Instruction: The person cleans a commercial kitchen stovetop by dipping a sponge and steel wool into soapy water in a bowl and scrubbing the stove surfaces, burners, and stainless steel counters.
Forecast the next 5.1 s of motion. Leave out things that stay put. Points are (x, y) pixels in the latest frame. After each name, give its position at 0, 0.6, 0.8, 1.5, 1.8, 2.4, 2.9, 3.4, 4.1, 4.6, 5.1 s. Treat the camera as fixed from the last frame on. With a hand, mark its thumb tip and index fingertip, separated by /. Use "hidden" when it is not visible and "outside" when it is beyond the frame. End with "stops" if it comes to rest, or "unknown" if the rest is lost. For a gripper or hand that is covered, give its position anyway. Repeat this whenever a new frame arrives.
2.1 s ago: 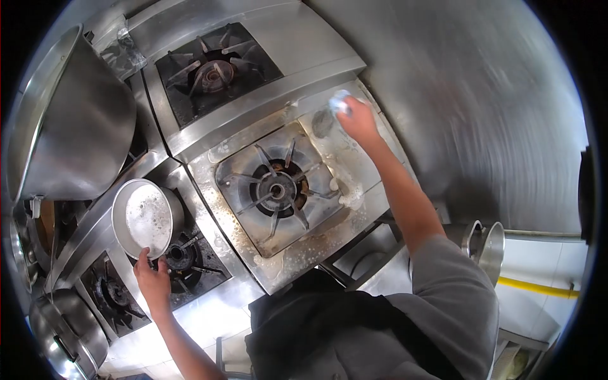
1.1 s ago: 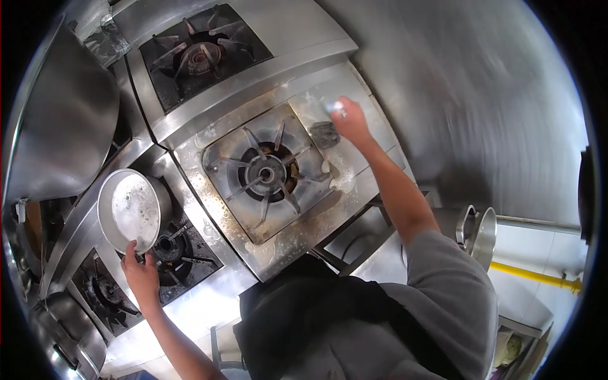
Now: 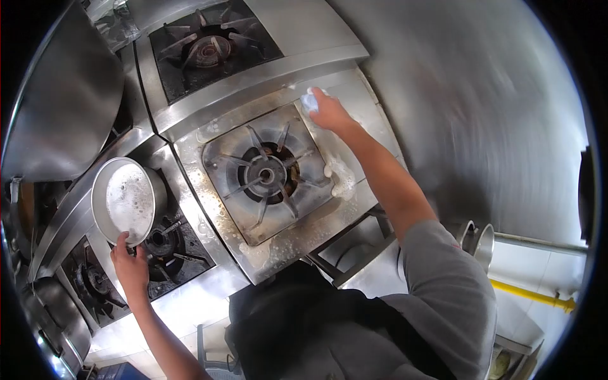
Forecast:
blue and green sponge: (311, 101) (315, 116) (336, 165) (337, 172) (323, 141) (348, 187) (330, 203) (330, 203) (324, 209) (341, 201) (338, 207)
left hand: (137, 248)/(125, 233) (136, 249)/(123, 233) (135, 248)/(121, 231) (130, 247)/(118, 232) (131, 248)/(120, 233) (131, 245)/(123, 233) (128, 245)/(119, 234) (127, 245)/(120, 236) (126, 247)/(118, 237) (125, 251)/(114, 237) (127, 252)/(115, 238)
right hand: (313, 111)/(314, 93) (317, 128)/(312, 111) (337, 172)/(333, 156) (334, 172)/(334, 156) (324, 154)/(324, 140) (348, 191)/(356, 176) (323, 208)/(336, 197) (326, 203)/(337, 196) (317, 213)/(330, 204) (331, 208)/(344, 197) (329, 213)/(343, 204)

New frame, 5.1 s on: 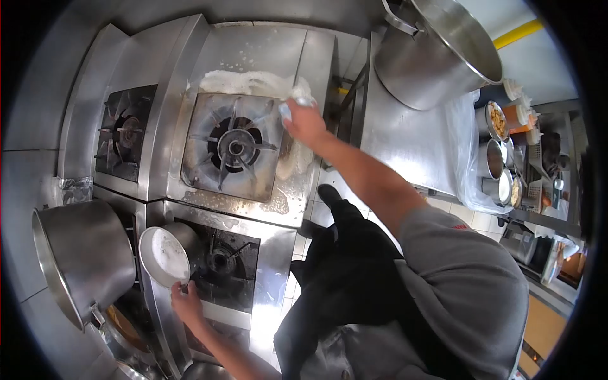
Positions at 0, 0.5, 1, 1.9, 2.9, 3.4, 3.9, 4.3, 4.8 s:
blue and green sponge: (287, 111) (273, 183) (284, 194) (194, 192) (230, 201) (195, 190) (192, 192) (219, 198) (228, 203)
steel wool scrubber: hidden hidden hidden (178, 190) (179, 190) (179, 190) (178, 189) (188, 199) (202, 212)
left hand: (191, 285)/(179, 284) (192, 285)/(178, 283) (188, 293)/(175, 292) (228, 309)/(222, 307) (228, 298)/(220, 295) (231, 297)/(224, 295) (229, 293)/(222, 290) (231, 286)/(224, 284) (234, 288)/(227, 286)
right hand: (287, 122)/(289, 105) (276, 182)/(272, 166) (288, 208)/(276, 194) (196, 210)/(192, 197) (231, 217)/(224, 206) (199, 209)/(193, 196) (198, 211)/(192, 196) (224, 217)/(217, 206) (242, 226)/(225, 213)

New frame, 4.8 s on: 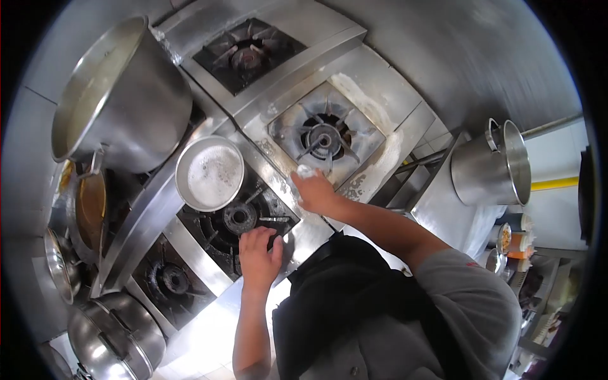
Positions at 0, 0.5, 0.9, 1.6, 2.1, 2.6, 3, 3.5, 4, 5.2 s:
blue and green sponge: (305, 173) (286, 136) (207, 176) (331, 108) (288, 95) (295, 93) (292, 97) (324, 72) (338, 64) (337, 65)
steel wool scrubber: (289, 161) (300, 182) (297, 172) (292, 154) (283, 117) hidden hidden hidden hidden hidden
left hand: (278, 240)/(273, 233) (289, 197)/(276, 183) (306, 219)/(295, 207) (295, 167)/(282, 145) (280, 115)/(273, 103) (292, 114)/(289, 91) (291, 110)/(291, 93) (324, 83)/(322, 81) (333, 72)/(332, 68) (334, 72)/(333, 67)
right hand: (301, 199)/(296, 178) (283, 153)/(277, 136) (215, 177)/(204, 165) (335, 102)/(328, 95) (296, 103)/(289, 90) (306, 98)/(300, 86) (355, 121)/(353, 110) (385, 145)/(382, 132) (385, 148)/(381, 137) (382, 150)/(379, 141)

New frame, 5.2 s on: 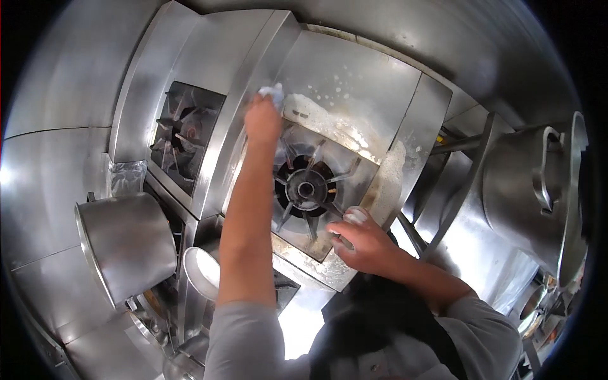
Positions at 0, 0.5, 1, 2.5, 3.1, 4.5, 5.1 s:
blue and green sponge: (271, 95) (244, 153) (233, 184) (262, 117) (234, 178) (229, 206) (255, 218)
left hand: (270, 109)/(268, 100) (246, 164)/(243, 157) (236, 194)/(232, 184) (263, 131)/(258, 121) (235, 190)/(230, 179) (237, 214)/(230, 208) (264, 231)/(256, 222)
right hand: (337, 243)/(331, 230) (336, 243)/(333, 231) (337, 241)/(332, 227) (340, 231)/(336, 219) (338, 235)/(331, 224) (325, 248)/(319, 240) (327, 247)/(321, 238)

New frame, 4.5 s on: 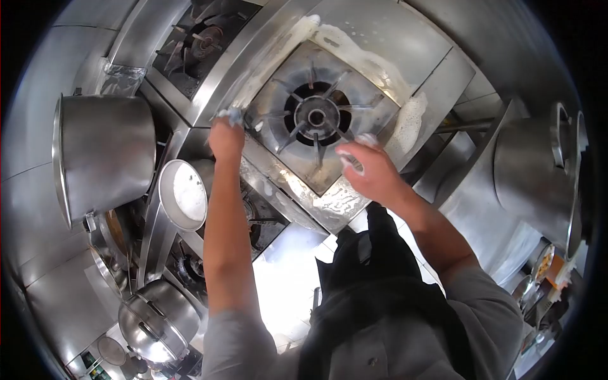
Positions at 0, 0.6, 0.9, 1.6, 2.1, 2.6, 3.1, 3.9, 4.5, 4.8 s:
blue and green sponge: (231, 117) (258, 134) (263, 151) (319, 207) (343, 195) (407, 123) (429, 110) (350, 43) (374, 25) outside
steel wool scrubber: (245, 121) hidden hidden hidden hidden hidden (413, 102) hidden hidden hidden
left hand: (237, 127)/(231, 120) (264, 150)/(257, 139) (271, 159)/(261, 153) (326, 217)/(318, 206) (339, 214)/(342, 197) (405, 142)/(406, 126) (427, 125)/(430, 113) (316, 262)/(316, 250) (299, 240)/(300, 228) (292, 228)/(293, 223)
right hand: (345, 164)/(341, 153) (347, 164)/(342, 152) (351, 161)/(346, 146) (358, 156)/(353, 143) (410, 142)/(406, 128) (449, 140)/(451, 126) (464, 131)/(467, 120) (352, 55)/(349, 36) (372, 30)/(374, 14) (338, 4)/(342, 1)

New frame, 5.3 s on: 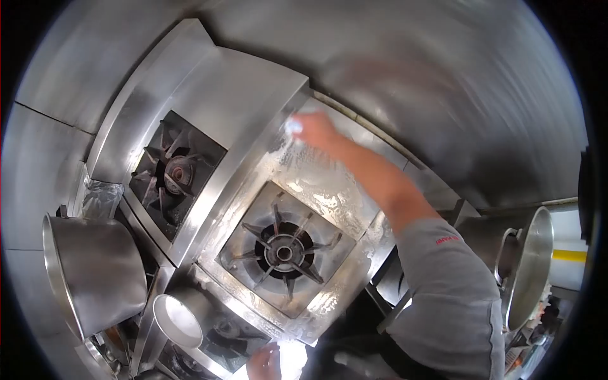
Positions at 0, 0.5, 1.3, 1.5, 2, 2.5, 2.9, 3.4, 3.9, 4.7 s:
blue and green sponge: (294, 126) (342, 134) (331, 144) (359, 243) (405, 175) (408, 200) (410, 191) (413, 177) (353, 168) (252, 182)
left hand: (272, 353)/(274, 348) (273, 358)/(275, 354) (280, 359)/(280, 355) (280, 358)/(281, 352) (283, 374)/(285, 368) outside outside (281, 371)/(280, 365) (267, 371)/(267, 365) (264, 373)/(264, 368)
right hand: (292, 134)/(292, 123) (340, 147)/(350, 133) (329, 155)/(334, 136) (361, 232)/(364, 214) (398, 184)/(409, 169) (394, 214)/(409, 200) (396, 203)/(410, 192) (408, 181)/(422, 172) (350, 177)/(350, 159) (255, 188)/(255, 181)

